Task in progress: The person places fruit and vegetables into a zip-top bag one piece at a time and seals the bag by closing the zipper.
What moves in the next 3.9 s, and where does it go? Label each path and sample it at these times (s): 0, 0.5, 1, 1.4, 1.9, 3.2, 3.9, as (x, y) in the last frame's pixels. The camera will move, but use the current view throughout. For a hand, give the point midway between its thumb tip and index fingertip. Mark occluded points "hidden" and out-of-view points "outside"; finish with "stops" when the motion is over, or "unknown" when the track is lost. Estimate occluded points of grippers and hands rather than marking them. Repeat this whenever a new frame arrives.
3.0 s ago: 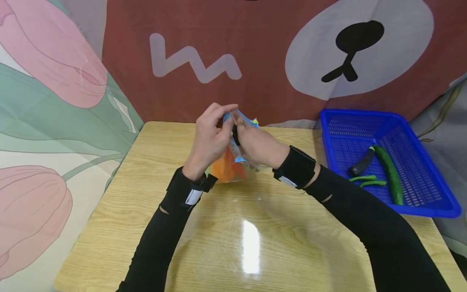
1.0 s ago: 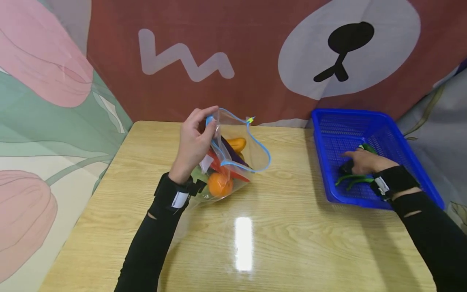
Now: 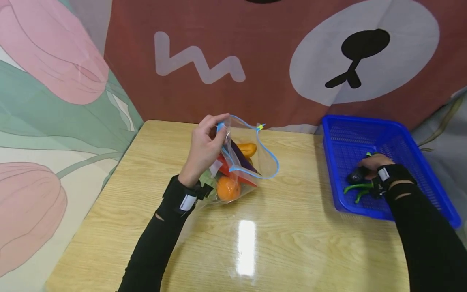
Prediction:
slim dark eggplant with bright green stem: (359, 172) (362, 152) (340, 137) (323, 129) (287, 125) (251, 143) hidden
right hand: (364, 169) (364, 151) (343, 132) (326, 126) (287, 127) (255, 149) unknown

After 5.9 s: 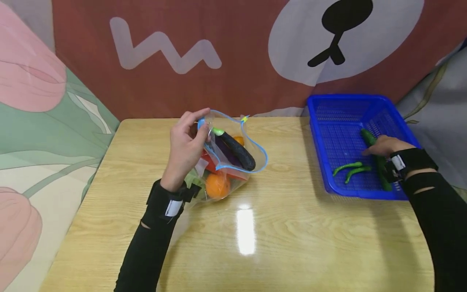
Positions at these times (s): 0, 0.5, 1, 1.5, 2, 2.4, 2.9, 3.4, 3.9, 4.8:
clear zip-top bag with blue zipper: hidden (227, 159) (228, 159) (229, 160) (229, 161) (228, 161) (225, 165) (225, 166) (221, 164) (218, 165)
green cucumber: hidden hidden hidden (359, 105) (304, 115) (247, 140) (232, 140) (229, 137) (223, 133) (217, 131)

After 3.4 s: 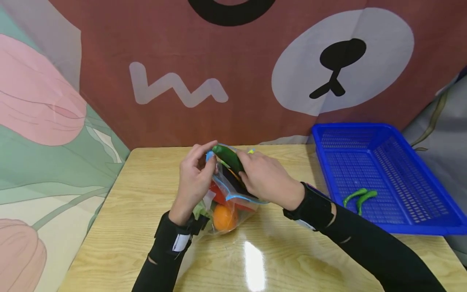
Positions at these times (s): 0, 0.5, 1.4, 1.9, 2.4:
green cucumber: (235, 164) (229, 160) (223, 158) (227, 160) (249, 179)
left hand: (219, 149) (213, 145) (217, 138) (224, 139) (228, 142)
right hand: (241, 166) (241, 165) (234, 162) (238, 164) (266, 161)

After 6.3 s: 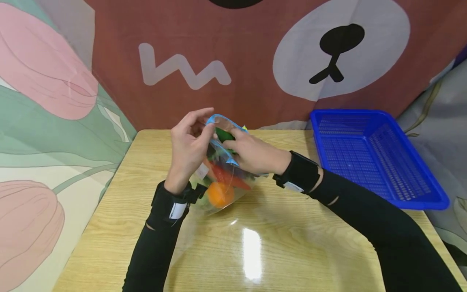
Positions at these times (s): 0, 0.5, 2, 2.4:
clear zip-top bag with blue zipper: (226, 169) (224, 165) (229, 163) (229, 155)
green cucumber: (226, 137) (230, 128) (231, 144) (224, 140)
left hand: (215, 116) (210, 113) (204, 118) (189, 112)
right hand: (231, 155) (230, 150) (250, 129) (258, 117)

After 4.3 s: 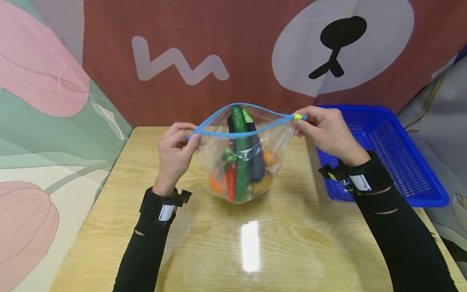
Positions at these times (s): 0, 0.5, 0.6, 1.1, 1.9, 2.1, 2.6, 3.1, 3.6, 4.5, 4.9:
clear zip-top bag with blue zipper: (242, 154) (241, 154) (242, 155) (241, 158) (241, 162) (242, 162) (246, 164) (252, 168) (261, 181) (262, 178) (264, 178)
slim dark eggplant with bright green stem: (255, 148) (252, 152) (251, 148) (248, 157) (247, 163) (250, 161) (255, 161) (261, 163) (272, 171) (274, 168) (275, 166)
green cucumber: (242, 152) (239, 156) (238, 156) (233, 170) (232, 173) (235, 172) (241, 168) (244, 170) (258, 186) (260, 180) (263, 179)
pair of green chili peppers: (229, 157) hidden hidden hidden hidden hidden (229, 167) (232, 168) (244, 185) (246, 178) (246, 178)
left hand: (201, 134) (243, 128) (261, 137) (253, 128) (273, 127) (266, 129) (258, 132) (256, 129) (254, 134) (249, 138) (250, 134)
right hand: (293, 121) (278, 121) (277, 121) (276, 120) (278, 125) (286, 124) (297, 125) (279, 128) (263, 135) (274, 130) (275, 126)

